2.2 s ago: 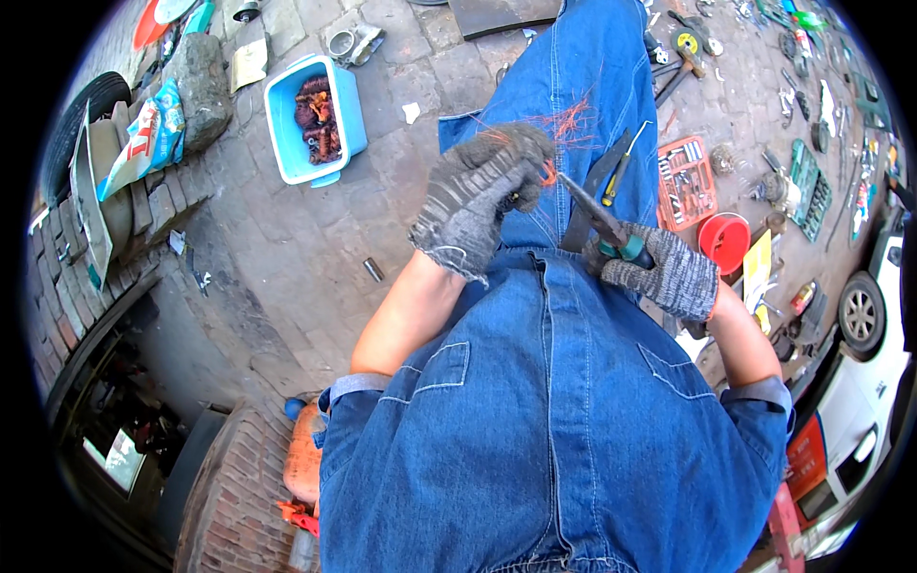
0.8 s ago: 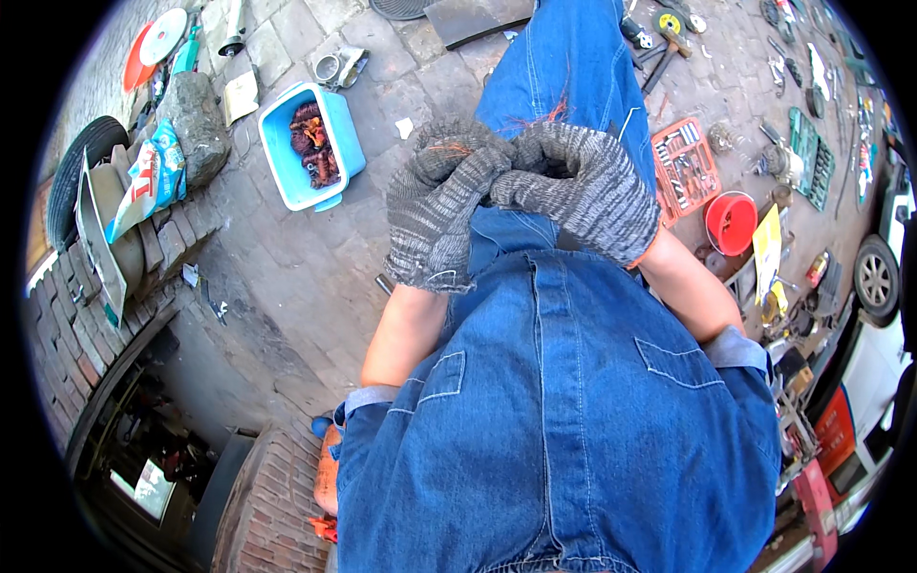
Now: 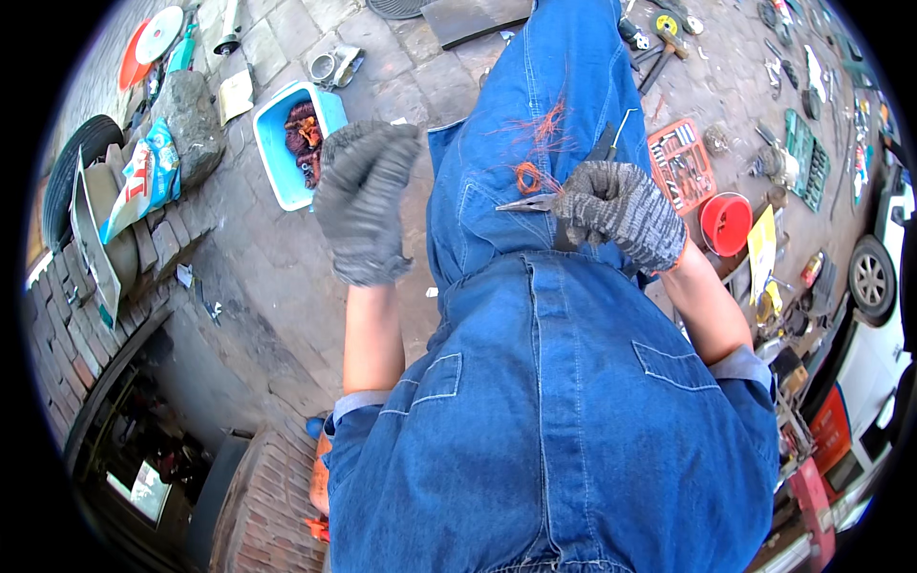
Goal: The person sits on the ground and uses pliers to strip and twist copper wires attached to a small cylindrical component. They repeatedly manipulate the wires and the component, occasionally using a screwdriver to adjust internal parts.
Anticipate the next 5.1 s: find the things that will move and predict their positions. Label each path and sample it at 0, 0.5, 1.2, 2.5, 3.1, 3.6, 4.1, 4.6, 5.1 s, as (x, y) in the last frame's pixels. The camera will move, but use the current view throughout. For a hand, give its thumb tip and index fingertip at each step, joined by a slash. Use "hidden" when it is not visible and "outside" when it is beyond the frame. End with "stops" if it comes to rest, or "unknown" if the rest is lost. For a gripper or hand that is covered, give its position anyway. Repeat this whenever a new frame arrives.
small cylindrical motor armature: hidden hidden hidden (464, 175) (468, 164) (491, 162) hidden hidden hidden
left hand: (408, 143)/(402, 126) (534, 217)/(538, 200) (530, 152)/(523, 133) (462, 140)/(469, 128) (414, 132)/(477, 110) (500, 178)/(490, 118) (475, 169)/(465, 133) (542, 174)/(535, 150) (529, 169)/(516, 146)
right hand: (565, 202)/(566, 216) (562, 219)/(561, 230) (609, 119)/(609, 93) (571, 129)/(563, 108) (556, 133)/(554, 106) (562, 166)/(542, 174) (613, 145)/(597, 154) (590, 164)/(573, 173) (592, 152)/(583, 132)

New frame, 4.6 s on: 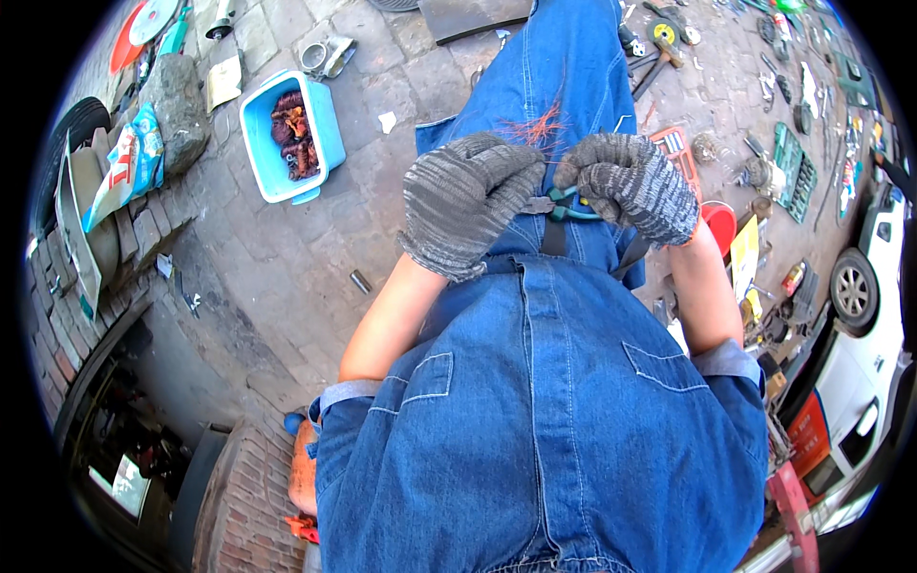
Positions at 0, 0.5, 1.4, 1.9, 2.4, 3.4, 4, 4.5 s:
left hand: (534, 178)/(528, 154) (521, 173)/(509, 148) (526, 170)/(513, 146) (497, 163)/(483, 145) (524, 170)/(512, 152) (531, 140)/(524, 115) (516, 136)/(510, 120) (453, 106)/(524, 120)
right hand: (584, 171)/(565, 179) (585, 158)/(577, 138) (551, 181)/(539, 149) (579, 159)/(573, 138) (568, 164)/(560, 141) (572, 117)/(563, 98) (583, 124)/(577, 111) (564, 136)/(559, 89)

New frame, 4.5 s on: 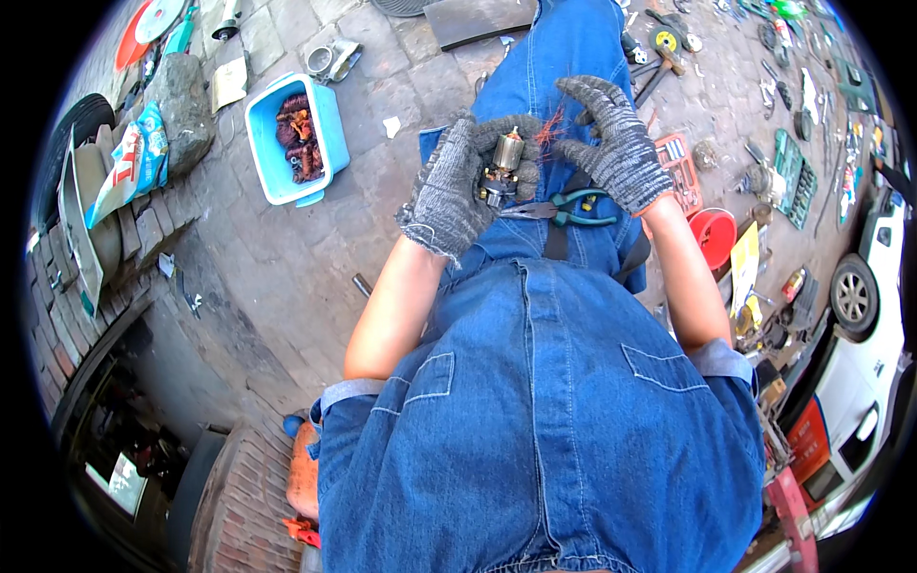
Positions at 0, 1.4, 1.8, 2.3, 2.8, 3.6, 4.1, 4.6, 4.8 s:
green-handled needle-nose pliers: (557, 211) (557, 211) (557, 211) (557, 211) (557, 211) (566, 215) (605, 252) (596, 259) (599, 261)
small cylindrical motor armature: (503, 165) (529, 169) (531, 172) (537, 163) (473, 136) (477, 164) (515, 200) (518, 218) (519, 220)
left hand: (460, 112)/(529, 127) (534, 182)/(548, 133) (537, 187)/(549, 141) (539, 175)/(539, 145) (474, 145)/(469, 112) (475, 177)/(474, 139) (509, 219)/(527, 174) (506, 229)/(537, 192) (510, 238)/(537, 194)
right hand: (567, 143)/(563, 96) (561, 184)/(564, 148) (567, 176)/(572, 160) (556, 176)/(566, 149) (566, 191)/(558, 182) (587, 234)/(583, 212) (613, 293)/(598, 249) (612, 303)/(600, 269) (611, 304)/(602, 280)

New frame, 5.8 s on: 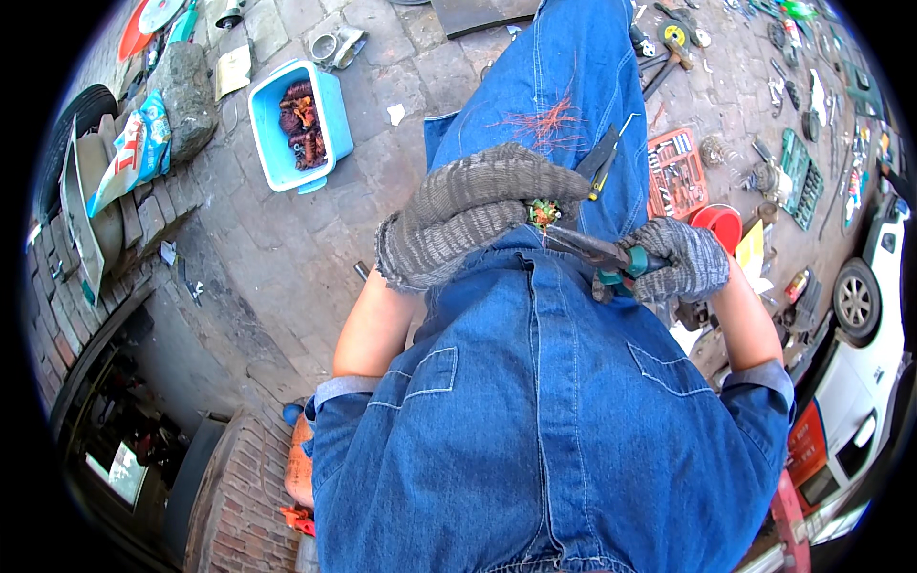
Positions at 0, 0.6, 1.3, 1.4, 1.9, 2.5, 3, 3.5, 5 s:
green-handled needle-nose pliers: (613, 256) (607, 257) (604, 231) (604, 221) (599, 207) (613, 228) (621, 228) (631, 233) (651, 158)
small cylindrical motor armature: (542, 213) (536, 219) (537, 162) (527, 151) (502, 124) (445, 194) hidden hidden hidden
thin copper wire strands: hidden hidden hidden hidden (518, 143) (509, 155) hidden hidden (635, 171)
left hand: (532, 226)/(566, 185) (526, 226)/(559, 206) (527, 164)/(550, 142) (517, 143)/(538, 126) (496, 99)/(492, 75) (447, 131)/(457, 136) (523, 161)/(520, 144) (501, 162)/(498, 148) (616, 178)/(613, 178)
right hand: (629, 302)/(608, 271) (630, 297)/(614, 278) (609, 271)/(610, 261) (606, 258)/(612, 242) (605, 240)/(613, 230) (610, 264)/(614, 245) (612, 260)/(605, 268) (620, 269)/(608, 280) (634, 200)/(641, 156)

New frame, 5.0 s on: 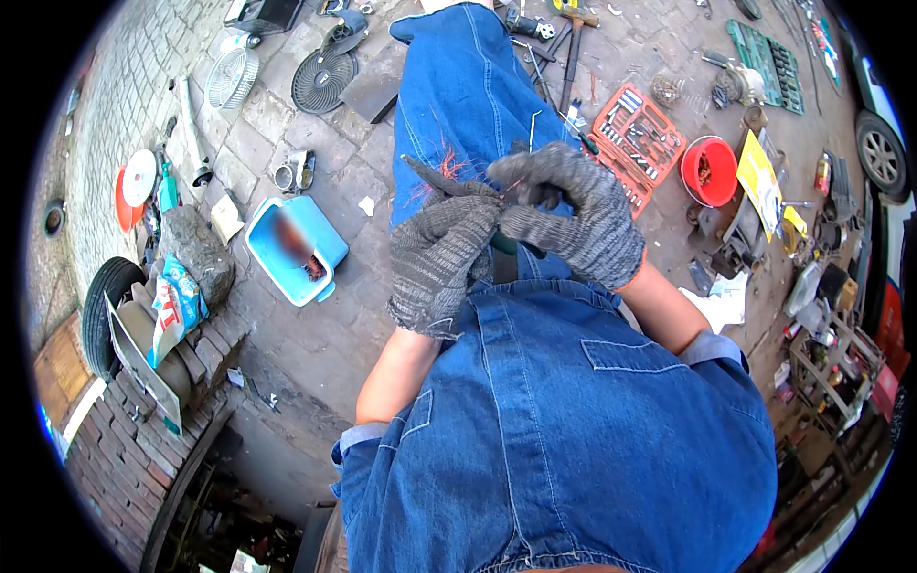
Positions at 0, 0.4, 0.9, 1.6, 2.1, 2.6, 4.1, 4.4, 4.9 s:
green-handled needle-nose pliers: (470, 193) (479, 198) (484, 178) (492, 186) (483, 191) (490, 201) (460, 192) (463, 204) (468, 209)
thin copper wire strands: (504, 193) (532, 156) (518, 170) (513, 176) (524, 162) (513, 169) (481, 172) (472, 199) (482, 192)
left hand: (486, 212)/(494, 209) (489, 206)/(496, 201) (499, 182)/(510, 183) (502, 190)/(507, 192) (496, 197)/(502, 194) (492, 203)/(497, 210) (486, 199)/(502, 196) (500, 213)/(511, 209) (500, 224)/(510, 211)
right hand: (510, 223)/(506, 175) (600, 116)/(571, 116) (531, 162)/(516, 152) (525, 175)/(514, 159) (596, 93)/(584, 87) (571, 149)/(574, 148) (533, 166)/(534, 139) (526, 170)/(528, 157) (537, 169)/(521, 126)

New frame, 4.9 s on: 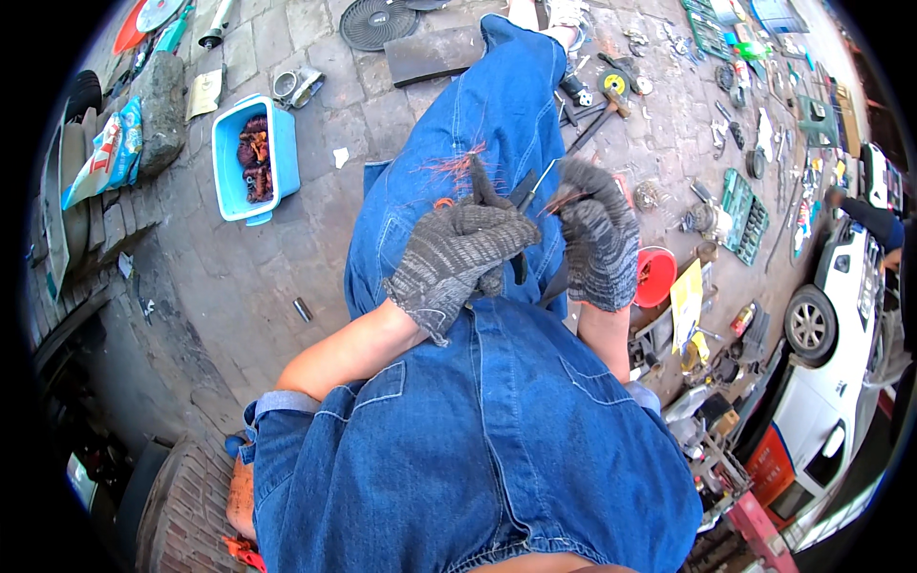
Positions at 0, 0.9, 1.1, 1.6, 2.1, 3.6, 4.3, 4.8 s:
green-handled needle-nose pliers: (494, 208) (406, 233) (401, 235) (406, 229) (419, 219) (533, 166) (540, 145) (520, 158)
small cylindrical motor armature: hidden (382, 288) (378, 289) (379, 282) (389, 275) (353, 211) (399, 216) (393, 223)
thin copper wire strands: (559, 202) (450, 156) stops
left hand: (521, 235)/(525, 228) (399, 213)/(419, 217) (391, 212)/(409, 214) (390, 204)/(409, 207) (402, 195)/(421, 200) (303, 171)/(375, 164) (454, 215)/(452, 181) (404, 166)/(412, 154)
right hand: (577, 208)/(573, 167) (476, 175)/(483, 161) (475, 179)/(480, 163) (497, 181)/(499, 174) (575, 147)/(533, 158) (438, 241)/(461, 191) (488, 206)/(490, 193) (477, 208)/(484, 189)

